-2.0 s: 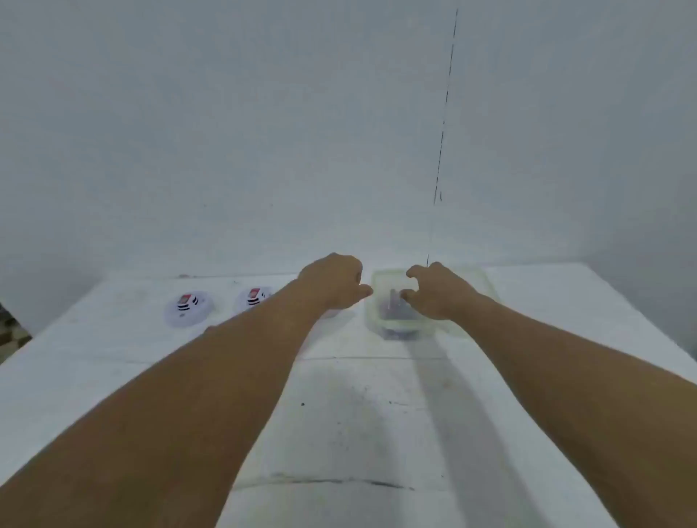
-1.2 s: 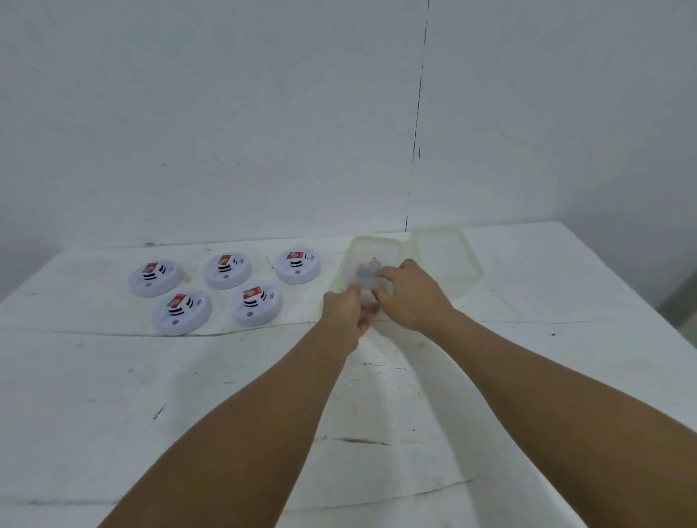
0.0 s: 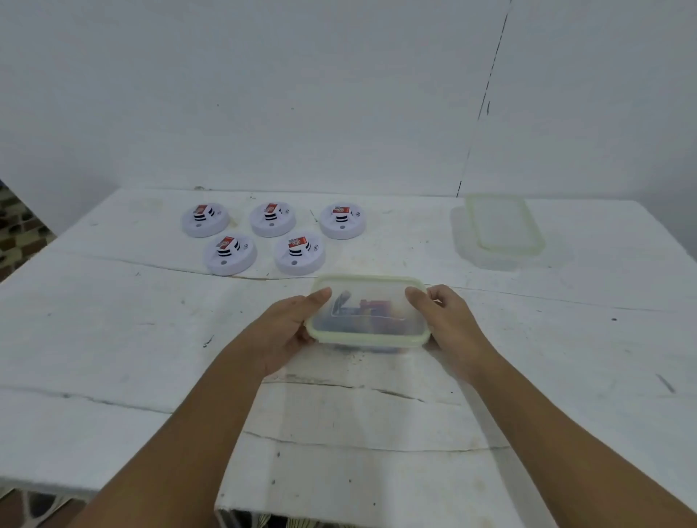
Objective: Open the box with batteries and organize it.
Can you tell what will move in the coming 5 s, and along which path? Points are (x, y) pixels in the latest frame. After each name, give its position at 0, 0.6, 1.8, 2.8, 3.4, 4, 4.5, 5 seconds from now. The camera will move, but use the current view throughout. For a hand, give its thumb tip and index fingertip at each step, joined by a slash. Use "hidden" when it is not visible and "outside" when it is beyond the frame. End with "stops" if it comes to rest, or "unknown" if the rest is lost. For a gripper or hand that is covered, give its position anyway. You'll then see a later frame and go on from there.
clear plastic box of batteries: (368, 322) (366, 321) (370, 335) (364, 326) (366, 326) (361, 332) (320, 318) (315, 305)
clear lid with green rim: (368, 309) (366, 309) (369, 322) (363, 313) (365, 313) (393, 232) (369, 267) (383, 314)
left hand: (332, 285)/(327, 307) (328, 289)/(321, 303) (341, 301)/(332, 323) (340, 292)/(342, 304) (343, 290)/(343, 309) (342, 303)/(325, 312) (287, 308)/(277, 311) (281, 299)/(278, 307)
right hand: (407, 286)/(421, 304) (403, 285)/(419, 306) (370, 287)/(372, 304) (367, 281)/(374, 312) (373, 278)/(401, 300) (417, 200)/(433, 199) (373, 277)/(375, 257) (385, 283)/(384, 280)

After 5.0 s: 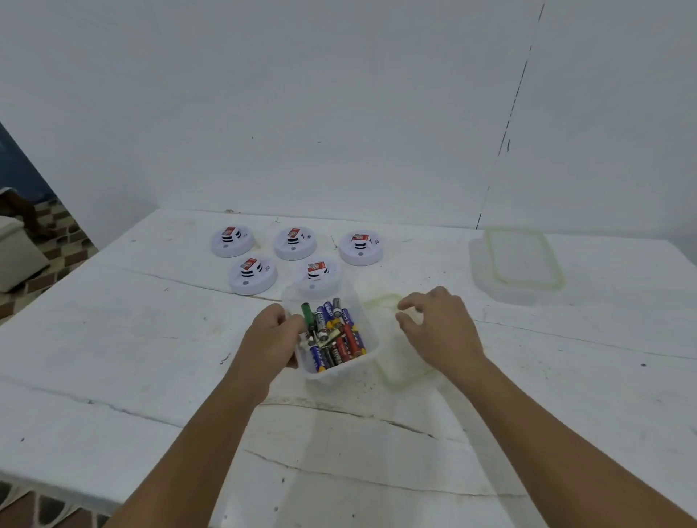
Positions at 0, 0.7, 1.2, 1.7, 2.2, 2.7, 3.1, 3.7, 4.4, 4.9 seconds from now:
clear plastic box of batteries: (330, 330) (397, 329) (396, 329) (416, 300) (432, 259) stops
clear lid with green rim: (397, 343) (405, 368) (399, 370) (415, 335) (428, 289) stops
empty clear plastic box: (519, 269) (519, 269) (519, 269) (519, 269) (519, 269) (519, 269) (519, 269) (544, 276) (476, 344) (397, 354)
frosted lid with green rim: (523, 258) (523, 258) (523, 258) (523, 258) (523, 258) (523, 258) (523, 258) (546, 263) (475, 331) (395, 343)
left hand: (297, 321)/(294, 329) (366, 319)/(356, 324) (361, 347)/(357, 361) (374, 312)/(379, 318) (397, 283)/(407, 284) (400, 287)/(398, 277) (451, 310)/(449, 313) (527, 279)/(525, 295) (433, 331)/(424, 338) (369, 318)/(349, 339)
right hand: (401, 312)/(400, 308) (426, 330)/(416, 317) (424, 335)/(417, 322) (455, 323)/(440, 321) (463, 286)/(451, 281) (468, 308)/(459, 289) (519, 283)/(519, 265) (535, 293)/(522, 273) (525, 304)/(518, 325) (445, 317)/(455, 343)

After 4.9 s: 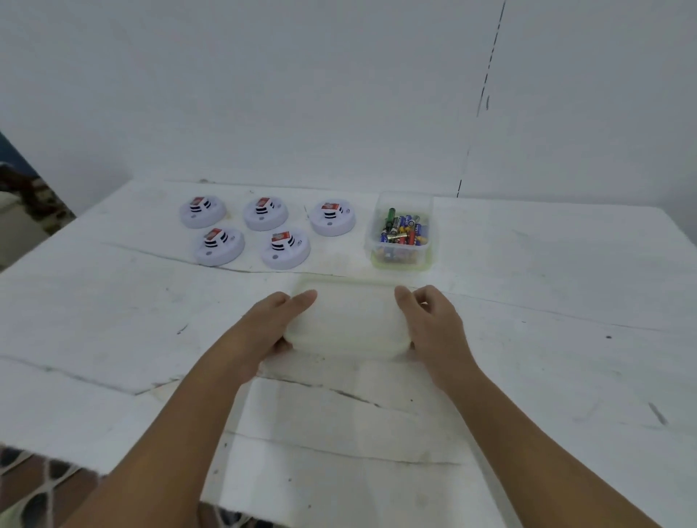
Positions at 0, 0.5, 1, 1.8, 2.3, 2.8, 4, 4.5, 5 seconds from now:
empty clear plastic box: (348, 324) (346, 324) (345, 322) (339, 336) (331, 324) (332, 324) (315, 317) (263, 301) (345, 309)
frosted lid with green rim: (348, 314) (346, 313) (346, 312) (340, 325) (332, 313) (334, 313) (397, 237) (346, 327) (368, 346)
left hand: (316, 288)/(302, 310) (313, 283)/(288, 304) (310, 282)/(284, 302) (312, 302)/(303, 325) (312, 289)/(303, 319) (310, 293)/(305, 313) (293, 305)/(284, 300) (231, 285)/(217, 285) (317, 295)/(302, 293)
right hand: (400, 287)/(411, 314) (386, 283)/(406, 312) (389, 284)/(409, 314) (346, 285)/(374, 306) (338, 282)/(362, 316) (339, 285)/(348, 311) (409, 187)/(424, 204) (310, 295)/(323, 317) (390, 295)/(384, 289)

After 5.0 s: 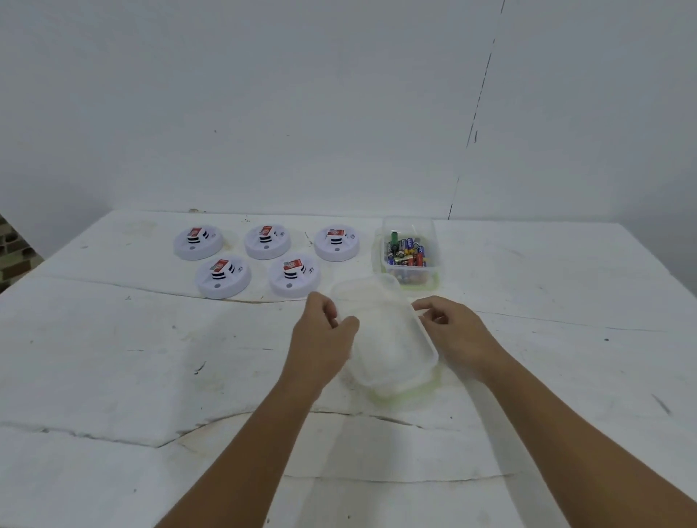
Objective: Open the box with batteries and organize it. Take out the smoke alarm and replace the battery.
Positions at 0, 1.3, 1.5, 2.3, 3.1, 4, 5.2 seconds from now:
empty clear plastic box: (383, 333) (407, 345) (439, 354) (504, 279) (498, 258) stops
frosted lid with green rim: (399, 368) (408, 366) (439, 375) (499, 290) (495, 267) stops
round white smoke alarm: (294, 275) (294, 275) (294, 275) (294, 275) (294, 275) (298, 276) (331, 311)
left hand: (350, 321)/(335, 320) (372, 352)/(362, 354) (407, 366)/(395, 360) (477, 302)/(489, 294) (487, 284)/(475, 267) (319, 289)/(304, 265) (312, 281)/(349, 287)
right hand: (414, 316)/(407, 310) (437, 339)/(436, 342) (472, 350)/(474, 352) (546, 291)/(531, 283) (558, 290)/(562, 280) (350, 300)/(349, 302) (322, 321)/(334, 285)

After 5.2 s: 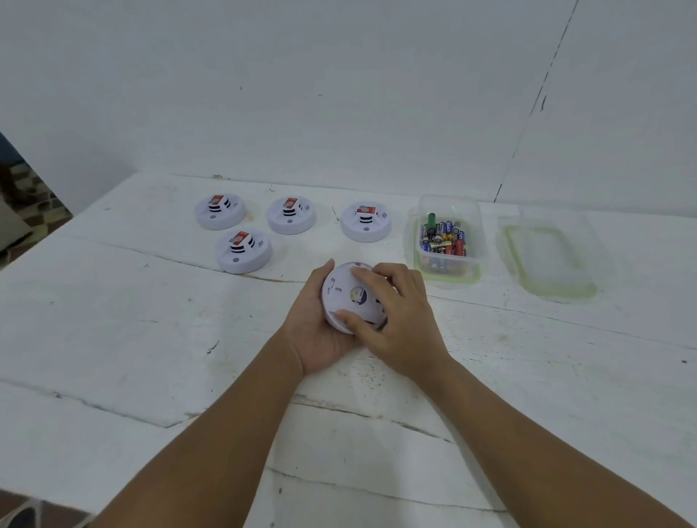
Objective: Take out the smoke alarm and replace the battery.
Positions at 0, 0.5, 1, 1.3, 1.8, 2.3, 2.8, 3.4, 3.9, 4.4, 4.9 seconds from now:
white mounting plate: (358, 296) (357, 300) (359, 304) (361, 303) (408, 310) (435, 323) stops
blue and yellow battery: hidden hidden hidden hidden (360, 304) (362, 304) (365, 303) (364, 308) (366, 310) (376, 295) (407, 310)
right hand: (345, 311)/(360, 271) (347, 311)/(364, 273) (352, 322)/(358, 277) (352, 325)/(365, 279) (399, 316)/(419, 280) (389, 303)/(402, 281) (363, 312)/(371, 286) (363, 311)/(375, 298) (355, 319)/(368, 296) (391, 290)/(377, 287) (421, 278)/(407, 283)

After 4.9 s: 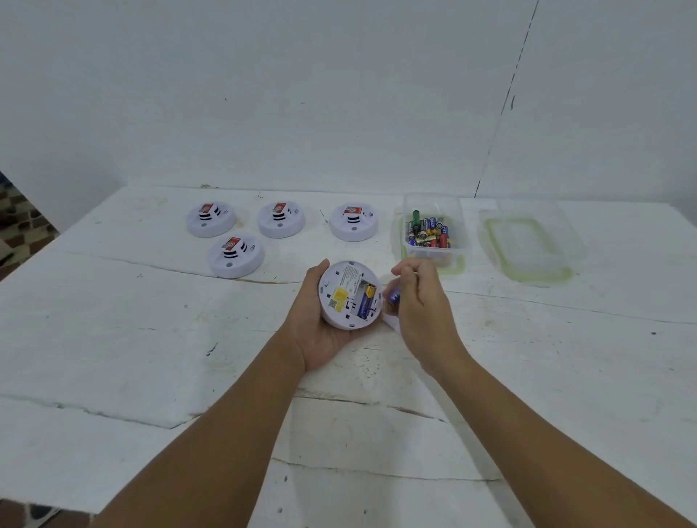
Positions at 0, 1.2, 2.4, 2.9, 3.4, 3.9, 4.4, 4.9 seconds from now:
round white smoke alarm: (350, 295) (357, 300) (475, 290) (480, 291) (477, 289) (476, 287) (431, 272) (359, 262)
blue and yellow battery: (395, 297) hidden (576, 293) (571, 243) (558, 244) stops
blue and yellow battery: (366, 302) (374, 297) (537, 278) (540, 240) (548, 234) hidden hidden hidden
left hand: (330, 264)/(363, 272) (338, 269)/(374, 284) (461, 251)/(482, 265) (465, 258)/(488, 274) (460, 255)/(485, 271) (455, 255)/(481, 270) (420, 234)/(440, 248) (343, 234)/(368, 242)
right hand: (408, 270)/(395, 275) (373, 304)/(378, 303) (519, 273)/(528, 278) (546, 243)/(536, 246) (537, 228)/(528, 220) (528, 228)/(522, 216) (474, 234)/(466, 232) (446, 224)/(439, 227)

